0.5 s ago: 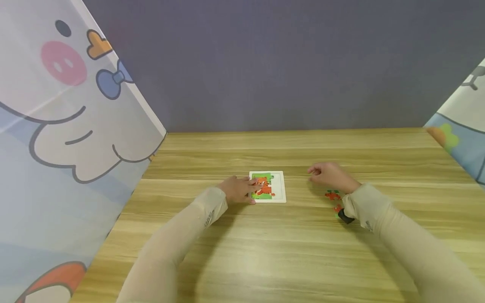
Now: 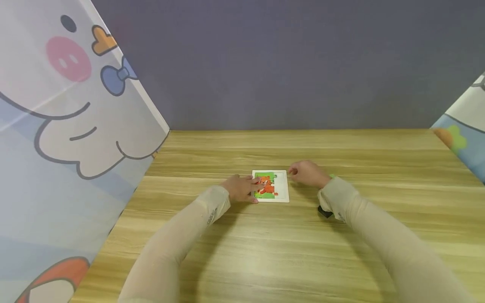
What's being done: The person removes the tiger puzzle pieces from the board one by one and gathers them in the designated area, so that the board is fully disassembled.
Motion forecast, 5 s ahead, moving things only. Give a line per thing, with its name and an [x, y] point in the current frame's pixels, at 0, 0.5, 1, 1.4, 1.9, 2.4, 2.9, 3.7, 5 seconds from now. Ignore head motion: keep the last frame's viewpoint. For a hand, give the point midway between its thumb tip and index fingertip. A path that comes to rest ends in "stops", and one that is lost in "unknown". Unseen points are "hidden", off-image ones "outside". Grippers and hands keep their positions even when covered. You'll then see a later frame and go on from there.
green and orange edge puzzle piece: [270, 175] [270, 175] [270, 175] [270, 175] [270, 175] [268, 175] [267, 173] [289, 172] [330, 173]
right hand: [291, 177] [282, 179] [278, 179] [278, 181] [276, 182] [273, 179] [268, 173] [291, 172] [334, 172]

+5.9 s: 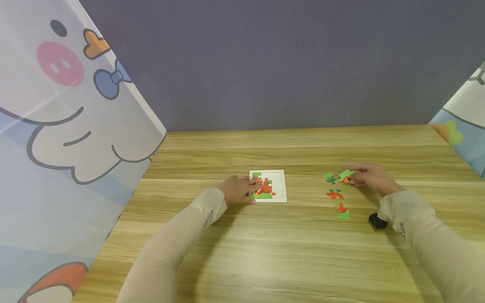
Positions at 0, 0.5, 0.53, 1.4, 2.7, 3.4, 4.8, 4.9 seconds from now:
green and orange edge puzzle piece: [346, 176] [354, 175] [354, 175] [355, 178] hidden [357, 178] stops
right hand: [353, 173] [363, 173] [363, 173] [366, 178] [314, 173] [280, 180] [267, 186] [267, 185]

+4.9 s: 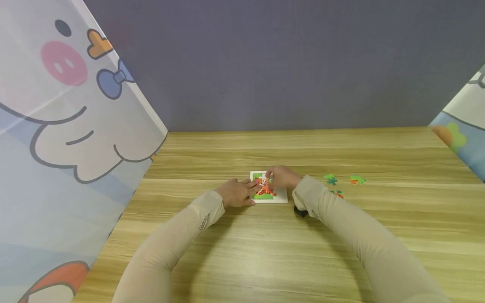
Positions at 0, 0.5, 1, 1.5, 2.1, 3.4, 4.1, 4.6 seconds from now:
orange tiger center puzzle piece: [267, 184] [268, 184] [268, 184] [275, 185] [288, 187] [323, 187] [338, 193] [351, 194]
right hand: [268, 185] [269, 181] [270, 179] [277, 179] [288, 180] [327, 180] [342, 183] [354, 185]

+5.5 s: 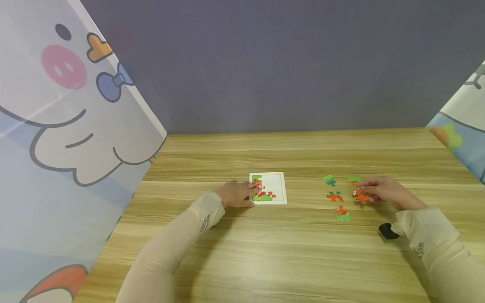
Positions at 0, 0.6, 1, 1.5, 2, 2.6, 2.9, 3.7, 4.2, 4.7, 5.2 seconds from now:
right hand: [364, 189] [364, 192] [367, 194] [370, 192] [371, 191] [347, 187] [327, 184] [295, 193] [282, 195] [272, 196] [273, 200]

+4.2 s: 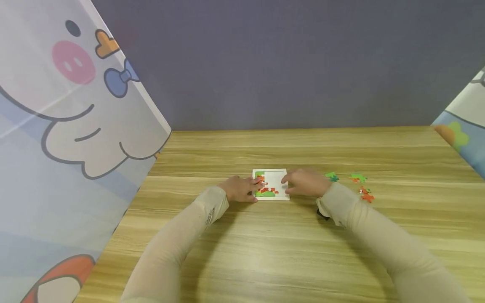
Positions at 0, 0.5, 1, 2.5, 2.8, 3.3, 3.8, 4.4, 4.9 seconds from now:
puzzle piece with orange paws on green grass: [269, 193] [269, 193] [269, 192] [269, 192] [270, 192] [279, 190] [294, 189] [324, 191] [349, 192]
right hand: [285, 191] [275, 192] [276, 196] [273, 191] [272, 190] [283, 189] [300, 188] [332, 191] [360, 192]

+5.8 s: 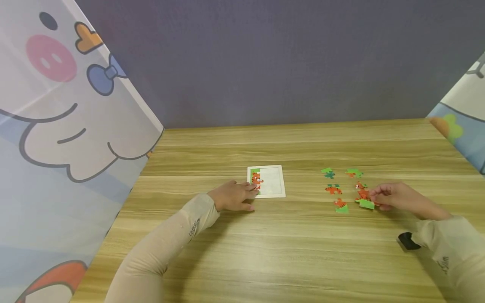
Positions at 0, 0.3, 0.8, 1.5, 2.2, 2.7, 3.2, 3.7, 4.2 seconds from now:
right hand: [376, 201] [379, 205] [379, 204] [381, 207] [377, 206] [369, 192] [331, 179] [295, 175] [278, 176]

